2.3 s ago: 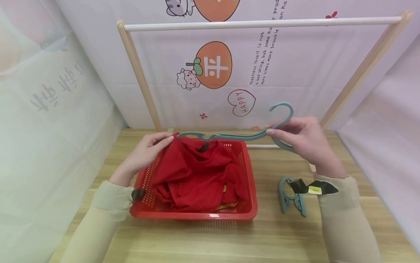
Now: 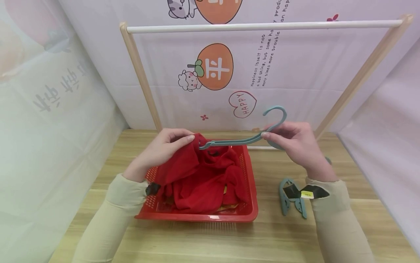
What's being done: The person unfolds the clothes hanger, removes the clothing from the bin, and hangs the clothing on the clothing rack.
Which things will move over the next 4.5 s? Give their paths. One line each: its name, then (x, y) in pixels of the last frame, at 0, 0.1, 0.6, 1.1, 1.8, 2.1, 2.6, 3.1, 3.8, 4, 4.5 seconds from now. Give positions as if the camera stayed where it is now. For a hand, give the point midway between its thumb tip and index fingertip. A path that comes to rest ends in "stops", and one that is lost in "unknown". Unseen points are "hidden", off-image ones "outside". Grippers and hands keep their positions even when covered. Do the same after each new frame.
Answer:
teal folding clothes hanger: (264, 134) (262, 134) (259, 134) (256, 133) (245, 137) (251, 136) (256, 133) (256, 132) (244, 136) (239, 138) (236, 138)
left hand: (199, 140) (201, 140) (204, 139) (207, 137) (219, 139) (217, 144) (210, 145) (210, 143) (219, 143) (224, 144) (231, 141)
right hand: (268, 133) (267, 134) (263, 134) (260, 134) (251, 138) (255, 136) (260, 132) (260, 132) (248, 136) (244, 138) (242, 138)

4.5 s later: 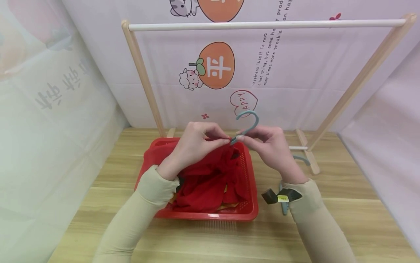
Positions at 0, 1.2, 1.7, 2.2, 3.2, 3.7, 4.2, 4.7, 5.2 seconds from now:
teal folding clothes hanger: (238, 137) (241, 135) (239, 135) (237, 134) (226, 124) (211, 116) (208, 118) (210, 121) (204, 120)
red T-shirt: (207, 176) (206, 174) (206, 174) (207, 173) (205, 169) (201, 165) stops
left hand: (233, 140) (226, 141) (229, 140) (233, 140) (225, 128) (211, 121) (208, 124) (209, 126) (203, 126)
right hand: (243, 137) (247, 134) (245, 134) (244, 133) (243, 128) (247, 142) (247, 144) (242, 143) (251, 143)

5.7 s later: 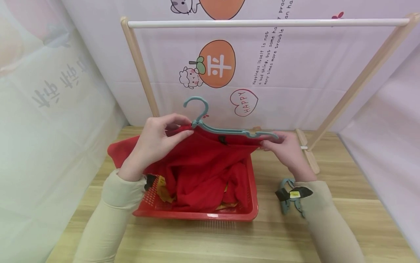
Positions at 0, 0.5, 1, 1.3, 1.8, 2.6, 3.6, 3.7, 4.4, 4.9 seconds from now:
teal folding clothes hanger: (196, 123) (189, 122) (191, 122) (194, 122) (198, 120) (189, 118) (188, 104) (190, 106) (206, 114) (213, 118)
red T-shirt: (198, 164) (197, 163) (200, 162) (199, 162) (201, 162) (202, 162) (211, 153) (211, 155) (212, 164) (216, 166)
left hand: (195, 129) (187, 128) (189, 129) (191, 128) (195, 126) (188, 123) (186, 110) (189, 113) (205, 122) (209, 125)
right hand: (265, 140) (273, 138) (277, 136) (272, 133) (264, 131) (248, 131) (274, 112) (270, 118) (248, 132) (243, 133)

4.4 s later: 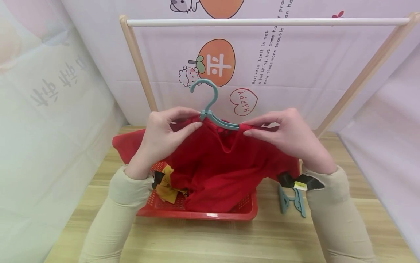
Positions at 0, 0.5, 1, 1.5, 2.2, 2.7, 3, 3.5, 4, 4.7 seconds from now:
teal folding clothes hanger: (205, 113) (212, 117) (217, 113) (223, 110) (246, 96) (262, 94) (265, 93) (270, 94) (255, 101) (229, 85)
red T-shirt: (212, 164) (216, 166) (216, 165) (220, 163) (223, 155) (225, 150) (226, 149) (225, 147) (229, 155) (217, 148)
left hand: (204, 121) (208, 125) (203, 126) (208, 124) (183, 120) (161, 116) (150, 108) (139, 99) (193, 115) (165, 104)
right hand: (248, 131) (243, 132) (247, 129) (242, 123) (262, 113) (277, 110) (280, 111) (283, 111) (273, 116) (296, 120)

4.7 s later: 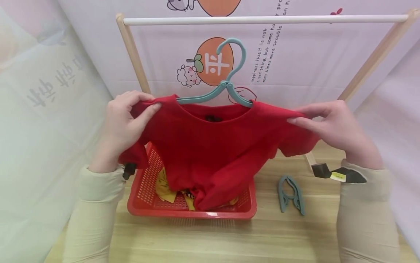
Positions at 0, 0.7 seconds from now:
teal folding clothes hanger: (226, 84) (245, 74)
red T-shirt: (215, 148) (224, 142)
right hand: (294, 118) (299, 108)

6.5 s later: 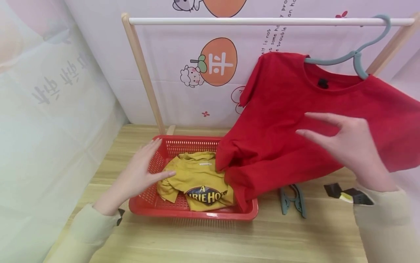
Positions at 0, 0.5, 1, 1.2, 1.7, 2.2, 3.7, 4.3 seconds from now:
red T-shirt: (313, 123) (313, 123) (313, 123) (313, 123) (313, 123) (316, 118) (331, 114) (329, 115)
left hand: (172, 155) (159, 178) unknown
right hand: (307, 124) (263, 162) (254, 174) (254, 174) (258, 171) (275, 154) (310, 138) (308, 152)

